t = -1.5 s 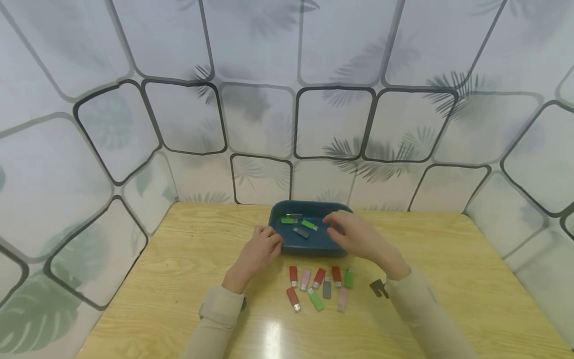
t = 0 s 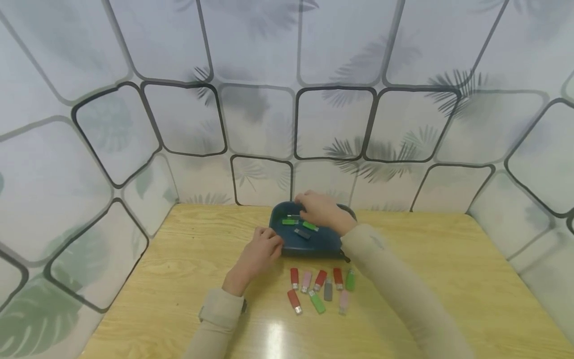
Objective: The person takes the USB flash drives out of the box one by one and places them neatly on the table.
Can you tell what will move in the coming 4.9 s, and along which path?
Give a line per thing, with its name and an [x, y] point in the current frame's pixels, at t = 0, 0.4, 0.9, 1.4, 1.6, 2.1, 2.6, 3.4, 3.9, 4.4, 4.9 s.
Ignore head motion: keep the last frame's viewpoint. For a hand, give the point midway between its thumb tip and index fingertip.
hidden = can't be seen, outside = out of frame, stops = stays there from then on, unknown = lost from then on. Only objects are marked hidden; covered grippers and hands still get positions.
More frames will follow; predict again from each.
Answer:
green USB flash drive: [310, 226] hidden hidden hidden hidden hidden hidden hidden [306, 216] [311, 219] [322, 230]
right hand: [298, 208] [290, 216] [291, 222] [294, 226] [297, 225] [301, 226] [305, 226] [306, 222] [304, 217] [310, 221] [319, 231]

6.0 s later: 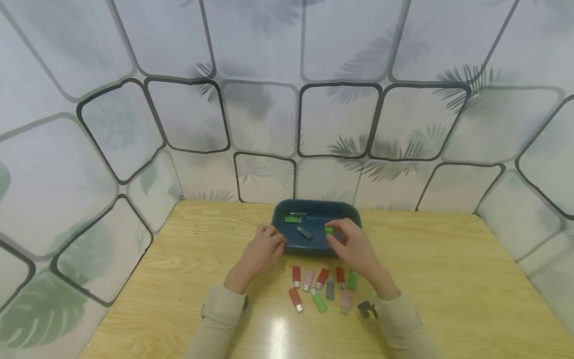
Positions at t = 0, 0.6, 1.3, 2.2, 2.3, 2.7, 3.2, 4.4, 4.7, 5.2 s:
green USB flash drive: [329, 230] [333, 234] [339, 255] [323, 289] [320, 294] [316, 301] [312, 308] stops
right hand: [327, 232] [331, 236] [337, 254] [321, 285] [318, 288] [312, 292] [309, 298] [312, 294] [315, 286] [317, 267]

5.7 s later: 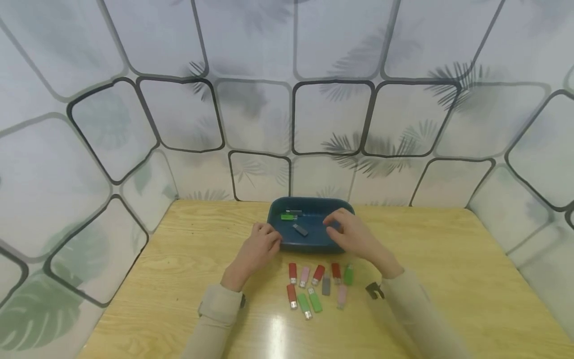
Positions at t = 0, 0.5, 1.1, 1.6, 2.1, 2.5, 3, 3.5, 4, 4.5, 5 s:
right hand: [325, 228] [328, 217] [324, 219] [323, 222] [320, 223] [313, 227] [303, 229] [303, 229] [306, 230] stops

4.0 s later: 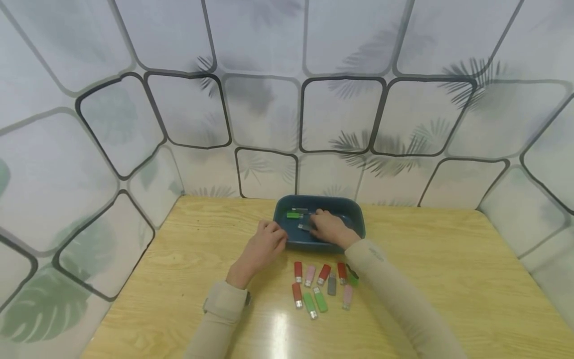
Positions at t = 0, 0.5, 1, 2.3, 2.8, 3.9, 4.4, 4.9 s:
gray USB flash drive: [305, 228] [307, 228] [310, 228] [338, 233] [342, 232] [352, 245] [359, 255] [359, 271]
right hand: [312, 229] [314, 230] [315, 227] [339, 225] [345, 226] [348, 237] [355, 248] [358, 266]

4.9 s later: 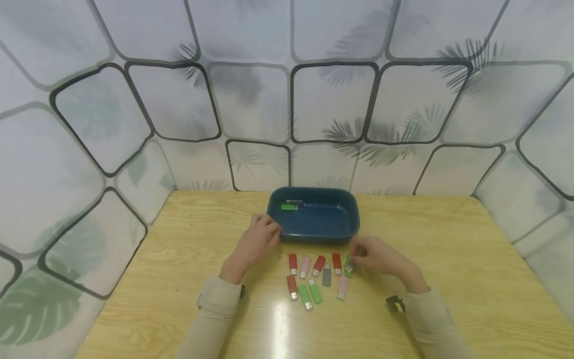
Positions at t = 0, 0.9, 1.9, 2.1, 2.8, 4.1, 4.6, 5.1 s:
gray USB flash drive: [352, 263] [360, 272] [359, 277] [359, 277] [359, 277] [359, 277] [359, 277] hidden
right hand: [352, 257] [356, 266] [354, 263] [358, 249] [337, 218] [302, 214] [298, 216] [297, 216]

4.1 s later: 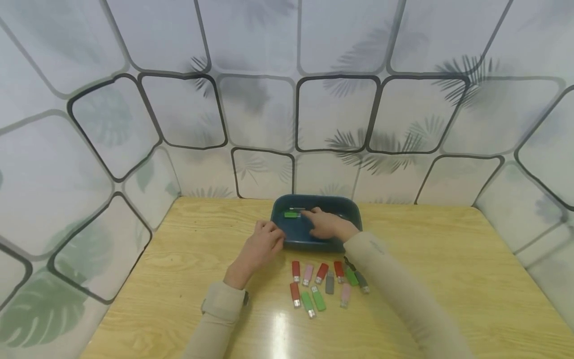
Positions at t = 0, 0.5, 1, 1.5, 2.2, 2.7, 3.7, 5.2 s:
green USB flash drive: [291, 214] [291, 214] [291, 214] [288, 215] [294, 226] [289, 225] [294, 222] [276, 284]
right hand: [305, 221] [301, 223] [300, 223] [294, 220] [300, 221] [295, 227] [298, 221] [277, 273]

